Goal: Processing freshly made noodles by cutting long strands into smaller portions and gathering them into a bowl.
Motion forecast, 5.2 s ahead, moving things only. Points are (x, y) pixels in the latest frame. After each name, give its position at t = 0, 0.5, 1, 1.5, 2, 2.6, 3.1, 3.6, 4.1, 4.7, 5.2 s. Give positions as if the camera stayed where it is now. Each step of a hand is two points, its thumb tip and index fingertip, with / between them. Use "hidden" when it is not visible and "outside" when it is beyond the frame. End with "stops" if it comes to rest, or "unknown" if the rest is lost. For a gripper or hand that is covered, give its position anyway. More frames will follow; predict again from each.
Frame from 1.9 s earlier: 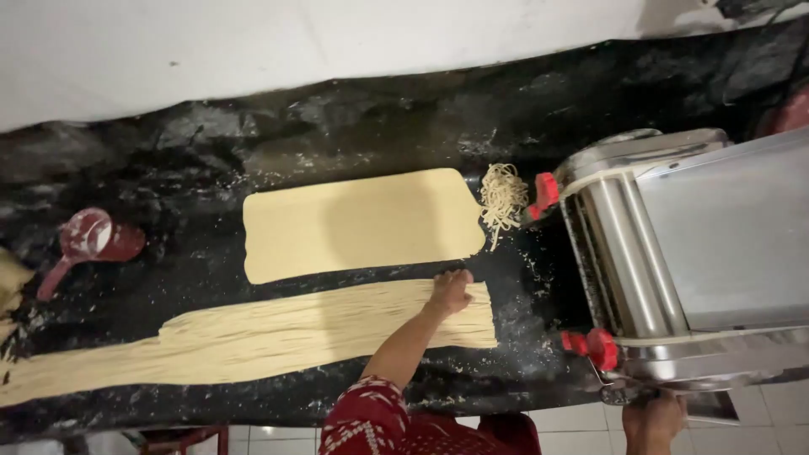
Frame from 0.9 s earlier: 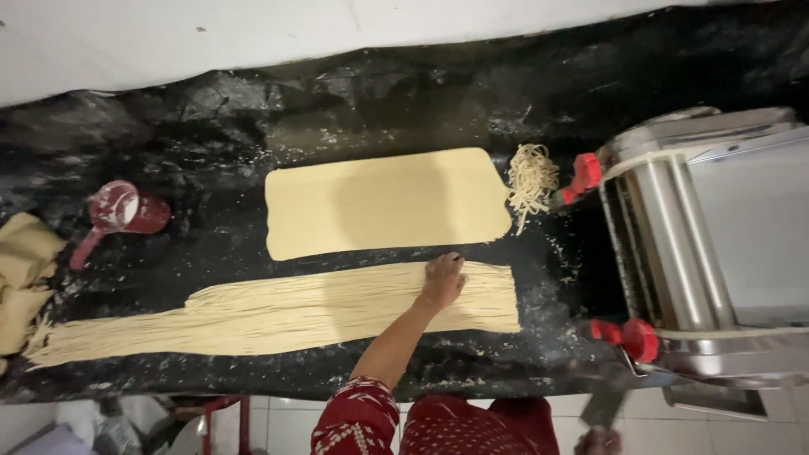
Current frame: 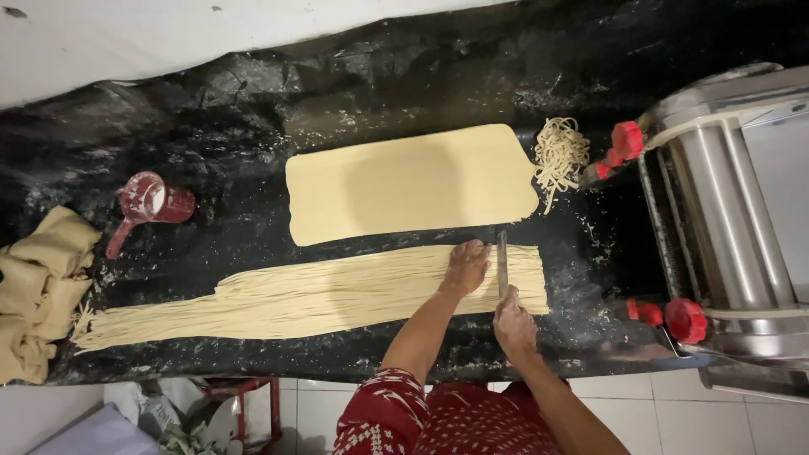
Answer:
steel cleaver knife: (502, 264) (502, 269) (503, 267) (498, 266) (500, 277) (509, 346) (456, 273) (452, 268) (454, 269) (457, 287) (462, 306)
left hand: (490, 261)/(491, 245) (492, 263)/(492, 248) (492, 264)/(493, 248) (489, 262)/(489, 250) (487, 327)/(488, 285) (477, 291)/(465, 252) (445, 269)/(444, 247) (447, 270)/(449, 251) (443, 272)/(448, 256) (445, 278)/(448, 260) (447, 326)/(436, 278)
right hand: (499, 303)/(507, 293) (499, 310)/(508, 298) (505, 307)/(518, 291) (499, 303)/(511, 287) (498, 321)/(512, 305) (514, 395)/(518, 389) (452, 315)/(464, 298) (449, 311)/(461, 294) (452, 312)/(463, 295) (455, 326)/(467, 318) (454, 348)/(471, 334)

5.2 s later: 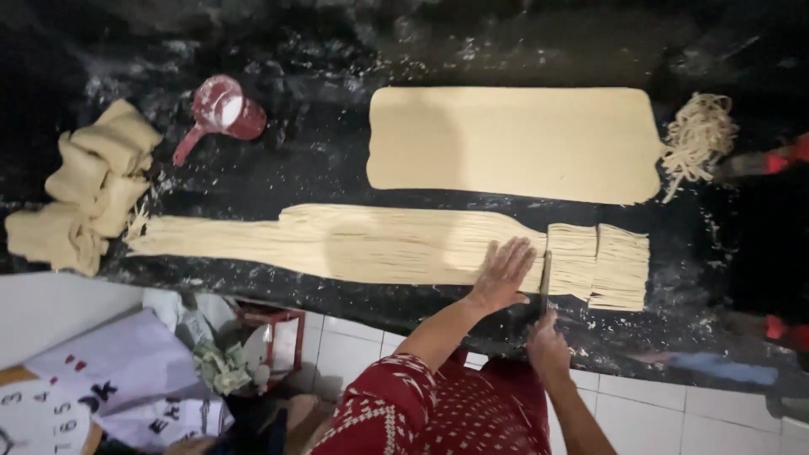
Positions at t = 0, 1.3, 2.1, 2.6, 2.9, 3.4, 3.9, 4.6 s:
steel cleaver knife: (545, 283) (535, 289) (504, 232) (499, 229) (499, 233) (502, 234) (502, 235) (495, 258)
left hand: (530, 301)/(535, 248) (480, 298)/(483, 243) (481, 280)/(495, 219) (480, 274)/(493, 219) (480, 272)/(493, 220) (480, 272)/(494, 219) (480, 271)/(494, 222) (474, 286)/(482, 229)
right hand: (530, 325)/(549, 314) (529, 330)/(544, 314) (493, 268)/(506, 263) (486, 269)/(501, 261) (486, 274)/(503, 261) (492, 272)/(512, 262) (491, 284)/(513, 260) (488, 301)/(503, 288)

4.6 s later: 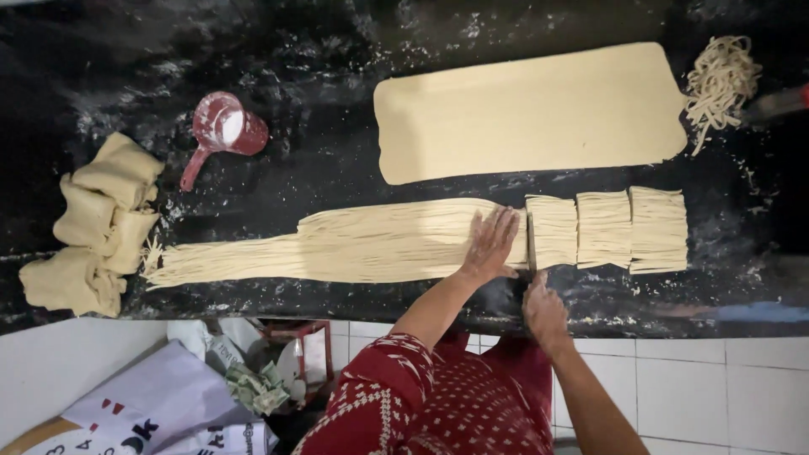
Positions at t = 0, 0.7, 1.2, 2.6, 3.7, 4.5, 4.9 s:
steel cleaver knife: (531, 244) (532, 301) (484, 239) (486, 238) (482, 302) (436, 226) (439, 231)
left hand: (516, 275)/(517, 216) (524, 265)/(518, 210) (471, 224)/(473, 203) (472, 231)/(474, 207) (472, 274)/(466, 237) (432, 236)/(432, 206) (432, 241)/(430, 217)
right hand: (531, 289)/(543, 273) (535, 346)/(545, 339) (475, 282)/(489, 268) (482, 287)/(498, 266) (475, 346)/(490, 331) (429, 263)/(447, 253) (429, 275)/(449, 256)

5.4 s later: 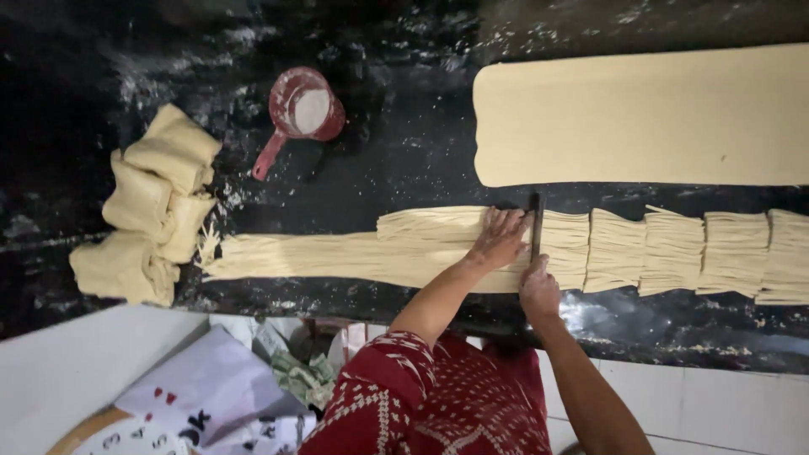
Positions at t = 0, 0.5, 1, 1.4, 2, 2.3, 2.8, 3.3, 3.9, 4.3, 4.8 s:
steel cleaver knife: (535, 229) (532, 253) (528, 269) (527, 299) (547, 297) (530, 316) (529, 290) (529, 298) (492, 241) stops
left hand: (529, 244)/(531, 215) (523, 246)/(528, 220) (517, 299)/(525, 255) (521, 291)/(522, 241) (516, 301)/(529, 250) (527, 287)/(525, 248) (518, 281)/(524, 247) (519, 285)/(524, 248) (478, 229)/(481, 208) (474, 238)/(479, 217) (480, 242)/(484, 221)
right hand: (528, 272)/(547, 257) (524, 300)/(541, 284) (520, 310)/(537, 300) (524, 341)/(533, 332) (538, 339)/(548, 333) (526, 362)/(534, 349) (524, 333)/(537, 320) (525, 344)/(537, 328) (482, 283)/(496, 269) (478, 274)/(494, 260) (474, 282)/(494, 266)

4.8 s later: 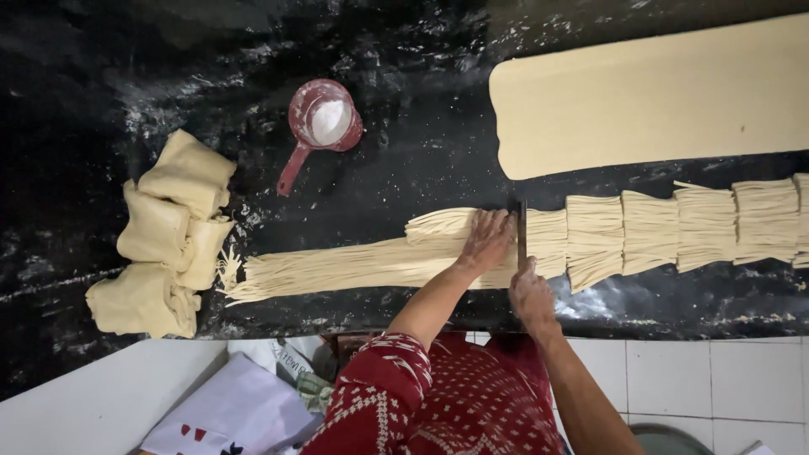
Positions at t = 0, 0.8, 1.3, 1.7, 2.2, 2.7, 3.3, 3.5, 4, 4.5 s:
steel cleaver knife: (522, 233) (520, 246) (518, 257) (519, 280) (507, 291) (470, 233) (471, 237) (470, 235) (466, 252) (465, 266)
left hand: (513, 238)/(514, 216) (509, 244)/(510, 220) (517, 259)/(518, 233) (513, 274)/(514, 239) (470, 228)/(464, 202) (457, 240)/(457, 220) (462, 239)/(462, 222) (461, 236)/(461, 222) (448, 248)/(453, 226) (453, 277)/(445, 257)
right hand: (517, 277)/(532, 259) (519, 290)/(534, 270) (514, 301)/(530, 286) (514, 320)/(530, 309) (505, 336)/(516, 318) (465, 273)/(477, 260) (469, 277)/(483, 264) (465, 279)/(482, 263) (463, 293)/(478, 278) (461, 311)/(475, 297)

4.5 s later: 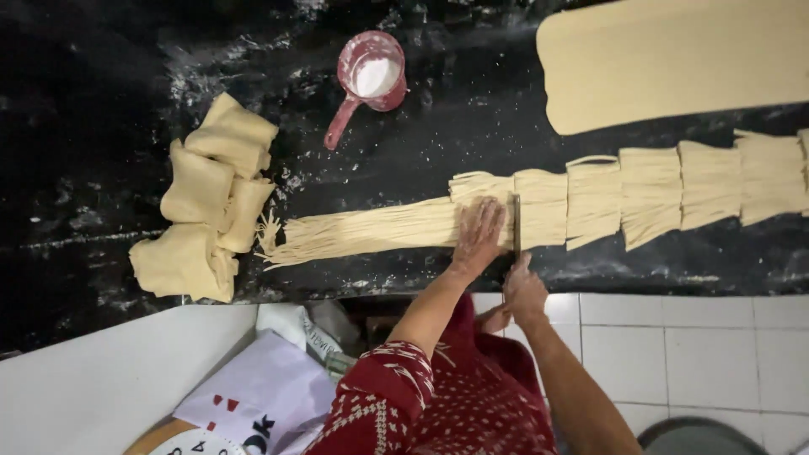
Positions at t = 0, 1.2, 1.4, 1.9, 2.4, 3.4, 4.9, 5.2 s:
steel cleaver knife: (517, 226) (474, 204) (468, 193) (467, 195) (469, 194) (470, 213) (470, 232) (471, 233)
left hand: (509, 232)/(505, 206) (468, 200)/(464, 170) (465, 198)/(461, 171) (460, 197)/(457, 173) (467, 198)/(462, 176) (463, 199)/(462, 174) (456, 196)/(454, 193) (450, 180)/(453, 175)
right hand: (515, 271)/(527, 259) (470, 242)/(484, 232) (458, 234)/(476, 220) (463, 234)/(477, 221) (461, 234)/(480, 221) (463, 250)/(481, 242) (460, 270)/(480, 261) (461, 270)/(480, 263)

